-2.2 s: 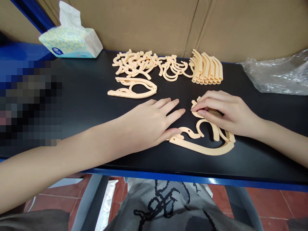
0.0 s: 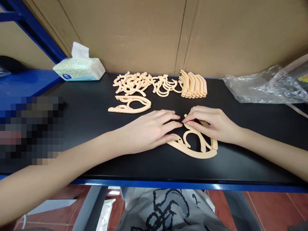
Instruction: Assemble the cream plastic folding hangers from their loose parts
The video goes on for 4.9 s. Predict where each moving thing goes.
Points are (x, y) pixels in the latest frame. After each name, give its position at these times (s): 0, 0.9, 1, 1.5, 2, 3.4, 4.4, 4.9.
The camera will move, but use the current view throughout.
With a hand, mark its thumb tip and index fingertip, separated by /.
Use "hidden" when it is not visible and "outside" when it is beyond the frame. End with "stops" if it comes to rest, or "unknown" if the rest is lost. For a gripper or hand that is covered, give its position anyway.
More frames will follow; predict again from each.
cream folding hanger body with hook: (201, 150) (199, 144) (199, 145) (188, 148) (168, 149) (164, 128) (162, 124) (159, 143)
small curved cream hanger clip: (190, 125) (182, 112) (182, 112) (188, 111) (199, 123) (190, 119) (193, 119) (194, 115)
small curved cream hanger clip: (179, 139) (174, 135) (173, 134) (171, 132) (173, 112) stops
left hand: (177, 140)/(181, 127) (168, 136)/(184, 139) (167, 135)/(184, 139) (167, 126)/(174, 131) (172, 131)/(174, 133) (170, 139)/(170, 142) (178, 138)/(174, 138) (186, 165)/(177, 157)
right hand: (188, 125)/(184, 125) (195, 109)/(201, 116) (196, 110)/(206, 118) (191, 116)/(194, 115) (197, 113)/(187, 116) (190, 123)/(185, 121) (191, 121)/(190, 123) (192, 119)/(187, 118)

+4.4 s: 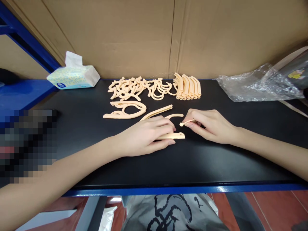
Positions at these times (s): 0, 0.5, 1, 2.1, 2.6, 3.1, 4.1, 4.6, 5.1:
cream folding hanger body with hook: (158, 128) (156, 148) (155, 143) (155, 127) (155, 128) stops
small curved cream hanger clip: (189, 121) (189, 118) (188, 118) (188, 124) (190, 125) (191, 127) (192, 124) (192, 124) (192, 130)
left hand: (174, 142)/(171, 142) (183, 169)/(174, 161) (182, 161)/(171, 156) (177, 138)/(180, 122) (178, 140)/(182, 125) (178, 141)/(182, 128) (176, 135)/(184, 124) (176, 136)/(184, 123) (177, 139)/(184, 129)
right hand: (187, 124)/(186, 126) (187, 122)/(183, 121) (187, 122)/(178, 118) (184, 131)/(182, 131) (183, 134)/(192, 135) (185, 134)/(192, 136) (183, 129)/(193, 136) (184, 128)/(197, 136) (185, 133)/(194, 135)

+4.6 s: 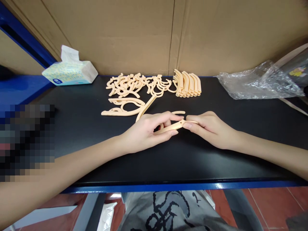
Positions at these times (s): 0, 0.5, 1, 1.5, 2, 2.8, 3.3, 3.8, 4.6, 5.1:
cream folding hanger body with hook: (154, 125) (155, 128) (155, 129) (154, 129) (154, 131) (155, 134) (153, 145) (153, 145) (152, 147) (153, 150)
small curved cream hanger clip: (192, 122) (191, 127) (191, 129) (191, 130) (191, 135) (192, 136) (196, 148) (192, 138) (182, 136) (184, 140)
left hand: (175, 133)/(183, 121) (176, 137)/(183, 126) (175, 139)/(182, 129) (175, 140)/(183, 131) (175, 141)/(183, 135) (175, 142)/(181, 137) (172, 130)/(176, 127) (164, 126)/(175, 127) stops
right hand: (183, 126)/(197, 134) (184, 131)/(193, 132) (183, 133)/(193, 131) (183, 134)/(192, 132) (183, 137)/(192, 135) (184, 143)/(194, 138) (187, 161)/(204, 146) (192, 137)/(188, 136) (182, 139)/(184, 137) (187, 139)/(179, 142)

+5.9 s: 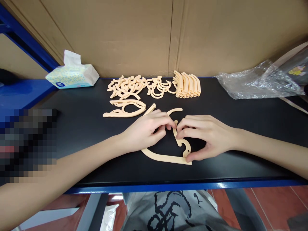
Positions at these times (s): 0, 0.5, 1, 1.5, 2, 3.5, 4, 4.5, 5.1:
cream folding hanger body with hook: (154, 150) (154, 148) (156, 144) (158, 141) stops
small curved cream hanger clip: (182, 141) (179, 139) (180, 136) (180, 130) (187, 132) stops
small curved cream hanger clip: (169, 113) (168, 112) (164, 109) (160, 107) stops
left hand: (164, 127)/(174, 132) (163, 126)/(174, 132) (166, 127)/(173, 131) (167, 127)/(174, 129) (168, 128)/(174, 129) (168, 132)/(174, 130) (167, 132)/(174, 129) stops
right hand: (184, 160)/(181, 141) (186, 154)/(177, 143) (187, 148)/(178, 139) (187, 136)/(179, 134) (183, 141)/(179, 133) (182, 142)/(178, 132) stops

